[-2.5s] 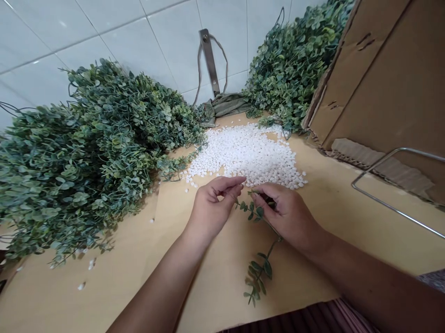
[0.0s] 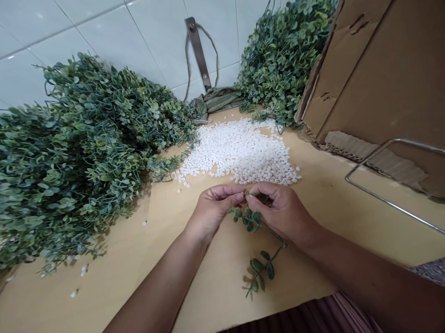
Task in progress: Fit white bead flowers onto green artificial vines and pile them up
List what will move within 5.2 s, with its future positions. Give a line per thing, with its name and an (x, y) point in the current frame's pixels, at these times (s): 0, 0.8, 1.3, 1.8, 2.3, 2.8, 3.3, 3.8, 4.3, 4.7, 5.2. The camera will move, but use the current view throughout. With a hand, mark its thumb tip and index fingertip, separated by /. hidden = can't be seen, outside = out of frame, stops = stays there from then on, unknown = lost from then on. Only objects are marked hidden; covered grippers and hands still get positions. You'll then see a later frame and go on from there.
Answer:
green artificial vine sprig: (265, 240) (270, 230) (279, 234) (272, 214) (265, 202) (273, 201) (251, 209) (245, 200) (251, 196) (247, 191) (250, 186)
left hand: (250, 195)/(245, 192) (250, 228)/(239, 223) (243, 212)/(253, 210) (248, 209)/(255, 204) (246, 206)/(257, 201) (247, 207)/(254, 200) (216, 180)/(220, 173) (216, 176)/(220, 177) (229, 180)/(230, 177) (234, 185)/(233, 180) (241, 188)/(236, 181)
right hand: (249, 198)/(249, 207) (260, 172)/(260, 181) (299, 208)/(293, 182) (288, 268)/(276, 269) (287, 243)/(284, 246) (295, 229)/(292, 236) (258, 212)/(239, 211) (227, 200)/(243, 207) (238, 191)/(243, 202) (240, 190)/(241, 202) (244, 189)/(247, 200)

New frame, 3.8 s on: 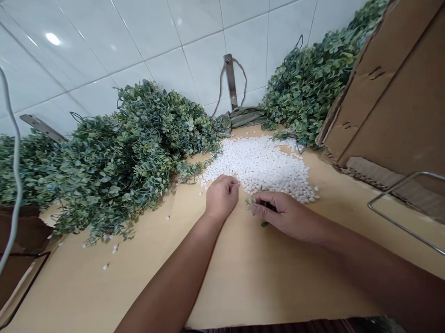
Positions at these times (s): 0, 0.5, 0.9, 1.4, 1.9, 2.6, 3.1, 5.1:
green artificial vine sprig: (263, 209) (269, 206) (265, 201) (268, 198) (270, 198) (269, 200) (268, 198) hidden
white bead flower: hidden (249, 190) (252, 192) (254, 194) (256, 196) hidden hidden hidden
left hand: (236, 185)/(239, 186) (250, 189)/(250, 187) (254, 194)/(252, 190) (260, 198)/(255, 191) (262, 200)/(258, 193) (258, 200)/(257, 197) (260, 198)/(257, 194) (242, 191)/(250, 186)
right hand: (247, 206)/(260, 216) (257, 200)/(260, 211) (259, 199)/(259, 210) (262, 200)/(264, 210) stops

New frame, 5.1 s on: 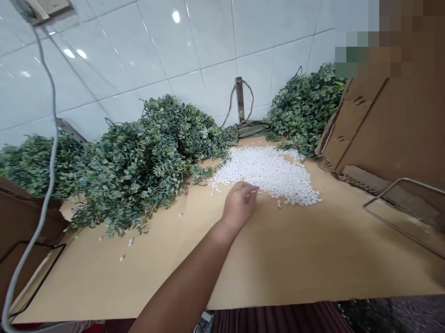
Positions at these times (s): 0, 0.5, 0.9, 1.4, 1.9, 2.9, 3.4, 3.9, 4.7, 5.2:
green artificial vine sprig: (202, 173) (200, 171) (194, 165) (253, 192) (260, 196) (272, 203) (280, 206) (281, 220) (277, 218) (271, 211)
left hand: (251, 192)/(258, 188) (202, 180)/(205, 179) (188, 152)/(192, 156) (251, 197)/(247, 196) (258, 202)/(254, 201) (273, 224)/(267, 219) (283, 231)/(273, 230) (220, 191)/(223, 189) (269, 203)/(263, 197) (268, 204)/(262, 200)

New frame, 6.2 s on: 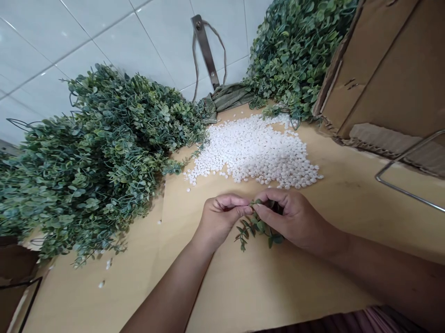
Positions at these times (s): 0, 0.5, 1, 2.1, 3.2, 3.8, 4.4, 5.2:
green artificial vine sprig: (258, 227) (258, 227) (270, 213) (261, 215) (262, 220) (262, 218) (260, 215) (267, 227)
white bead flower: hidden hidden hidden (264, 191) (279, 198) (277, 208) (276, 208) hidden
white bead flower: hidden hidden hidden hidden hidden hidden (193, 184) (246, 203)
left hand: (261, 209)/(249, 205) (261, 208)/(252, 205) (265, 225)/(267, 216) (247, 213)/(256, 213) (246, 212)/(251, 206) (232, 199)/(238, 194) (191, 187)/(193, 186) (252, 206)/(248, 199)
right hand: (254, 207)/(261, 220) (253, 207)/(261, 219) (256, 192)/(263, 201) (265, 209)/(264, 205) (257, 208)/(257, 208) (254, 213)/(256, 221) (256, 211)/(264, 223) (255, 209)/(254, 218)

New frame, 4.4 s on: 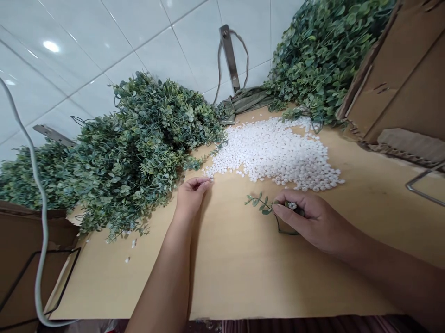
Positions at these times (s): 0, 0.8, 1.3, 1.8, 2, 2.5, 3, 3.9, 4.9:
green artificial vine sprig: (277, 211) (283, 223) (287, 224) (286, 224) (285, 224) (285, 222) (286, 223) (285, 226) (277, 246)
white bead flower: (211, 179) (263, 199) (266, 201) (266, 202) hidden hidden hidden hidden hidden
left hand: (210, 182)/(211, 181) (269, 202)/(265, 196) (273, 202)/(267, 201) (273, 201)/(269, 202) (271, 201)/(267, 200) (274, 202)/(269, 200) (278, 205)/(270, 200) (285, 207)/(272, 206) (265, 206)/(267, 207)
right hand: (273, 207)/(280, 219) (272, 205)/(270, 214) (275, 206)/(278, 216) (276, 207)/(277, 218) (276, 207)/(278, 217) (279, 207)/(282, 217) (280, 207)/(287, 216) (275, 208)/(279, 217) (265, 217)/(271, 213)

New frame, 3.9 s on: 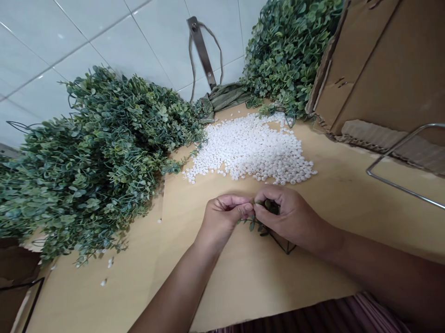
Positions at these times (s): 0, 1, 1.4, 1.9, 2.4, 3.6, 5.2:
green artificial vine sprig: (266, 224) (258, 246) (273, 238) (273, 237) (282, 241) (285, 244) hidden
white bead flower: hidden hidden hidden (198, 181) (239, 196) (248, 200) hidden
left hand: (263, 205)/(253, 205) (245, 206)/(247, 206) (233, 196)/(237, 192) (197, 182)/(200, 181) (242, 198)/(240, 191) (252, 204)/(246, 197) (166, 167)/(172, 167)
right hand: (255, 205)/(259, 214) (245, 218)/(251, 212) (248, 205)/(251, 214) (251, 209)/(251, 216) (249, 203)/(253, 216) (254, 204)/(270, 217) (303, 192)/(288, 211)

